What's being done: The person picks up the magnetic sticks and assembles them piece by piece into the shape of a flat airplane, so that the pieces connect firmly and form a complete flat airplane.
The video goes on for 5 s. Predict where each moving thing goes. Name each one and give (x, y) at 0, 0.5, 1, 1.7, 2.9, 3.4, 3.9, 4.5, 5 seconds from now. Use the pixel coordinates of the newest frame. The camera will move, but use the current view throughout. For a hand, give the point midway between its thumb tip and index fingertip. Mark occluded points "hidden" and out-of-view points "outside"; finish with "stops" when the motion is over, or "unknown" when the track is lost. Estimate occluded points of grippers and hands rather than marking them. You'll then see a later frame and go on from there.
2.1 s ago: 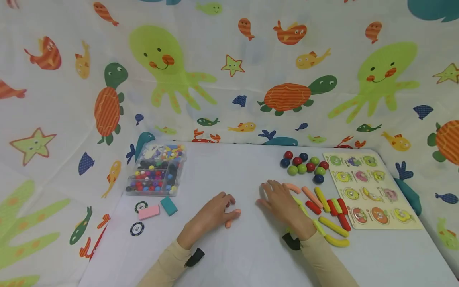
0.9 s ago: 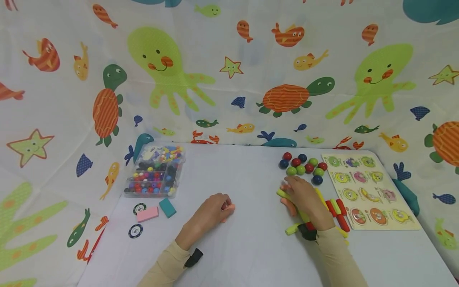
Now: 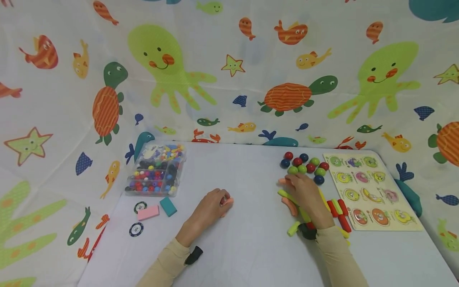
curved peach magnetic stick: (226, 205) (226, 206) (226, 207) (228, 208) (228, 215) (219, 210) (216, 207) stops
curved peach magnetic stick: (283, 182) (257, 190) (245, 198) (244, 199) (238, 199) (230, 192) (226, 190) stops
left hand: (227, 202) (228, 201) (229, 202) (231, 204) (230, 202) (221, 198) (215, 194) stops
right hand: (281, 183) (255, 192) (243, 200) (241, 202) (240, 202) (272, 180) (308, 179) (326, 186) (336, 196)

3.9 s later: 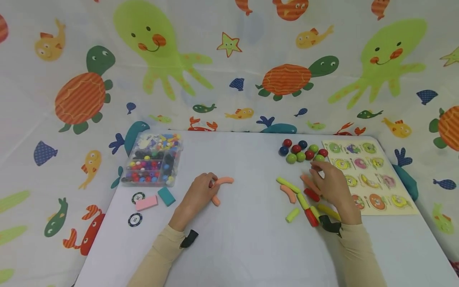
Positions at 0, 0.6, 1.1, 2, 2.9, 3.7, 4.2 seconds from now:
short lime-green magnetic stick: (336, 194) (336, 194) (336, 194) (332, 190) (340, 175) (338, 173) (337, 169)
right hand: (307, 168) (325, 175) (334, 184) (329, 194) (335, 172) (335, 176) (334, 169)

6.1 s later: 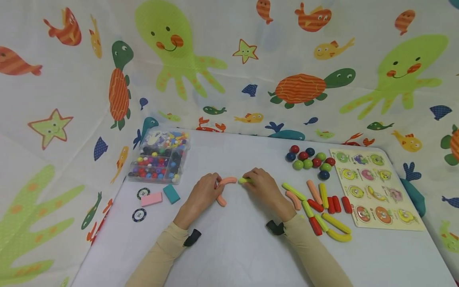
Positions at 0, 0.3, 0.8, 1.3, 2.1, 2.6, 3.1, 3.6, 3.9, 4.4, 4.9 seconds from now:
short red magnetic stick: (316, 206) (316, 206) (316, 206) (316, 206) (316, 206) (316, 206) (315, 204) (314, 203) (313, 202) (312, 201) (293, 192)
left hand: (219, 186) (219, 186) (219, 187) (219, 187) (219, 186) (219, 184) (222, 202) stops
right hand: (240, 182) (238, 183) (236, 183) (237, 178) (237, 183) (243, 179) (289, 176) (312, 199) (311, 204) (310, 204) (287, 195)

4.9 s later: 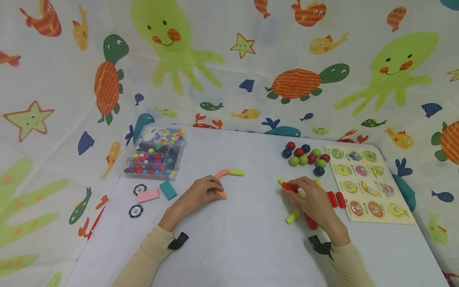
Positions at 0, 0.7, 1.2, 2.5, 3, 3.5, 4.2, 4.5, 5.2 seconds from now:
short red magnetic stick: (290, 187) (236, 196) stops
left hand: (218, 197) (218, 197) (218, 196) (218, 197) (218, 197) (218, 193) (227, 168) (230, 169) (232, 173)
right hand: (284, 191) (232, 199) (229, 201) (230, 200) (228, 200) (247, 178) (292, 156) (291, 159) (285, 161)

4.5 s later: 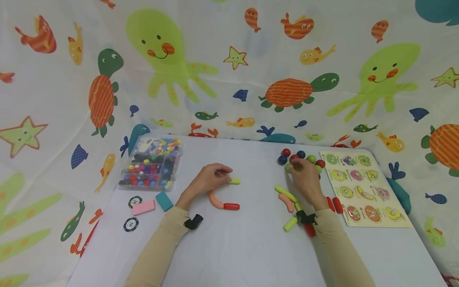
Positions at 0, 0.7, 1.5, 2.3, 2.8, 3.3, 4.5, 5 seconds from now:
green magnetic ball: (289, 167) (286, 167) (247, 177) (244, 180) stops
green magnetic ball: (298, 166) (298, 166) (298, 166) (298, 166) (298, 166) hidden (297, 167) (283, 169)
left hand: (227, 177) (228, 181) (228, 180) (228, 180) (228, 179) (230, 185) (228, 208) (228, 208)
right hand: (287, 165) (281, 167) (243, 178) (240, 181) (246, 176) (286, 158) (293, 167) (279, 168)

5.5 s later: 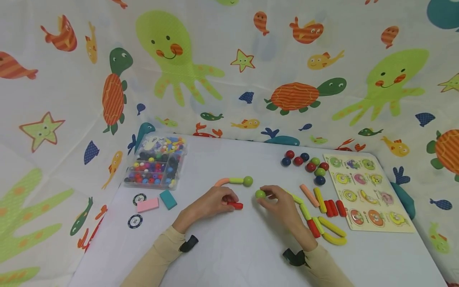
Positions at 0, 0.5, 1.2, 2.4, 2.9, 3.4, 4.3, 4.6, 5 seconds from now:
green magnetic ball: (260, 195) (252, 207) stops
short lime-green magnetic stick: (306, 211) (306, 211) (306, 211) (306, 211) (306, 211) (306, 210) (317, 198) (310, 185) (288, 168)
left hand: (231, 207) (231, 207) (232, 207) (226, 187) (224, 180) (225, 180) (227, 179) (230, 178) (231, 177)
right hand: (256, 196) (247, 207) (243, 208) (294, 188) (309, 205) (301, 213) (312, 199) (304, 186) (284, 170)

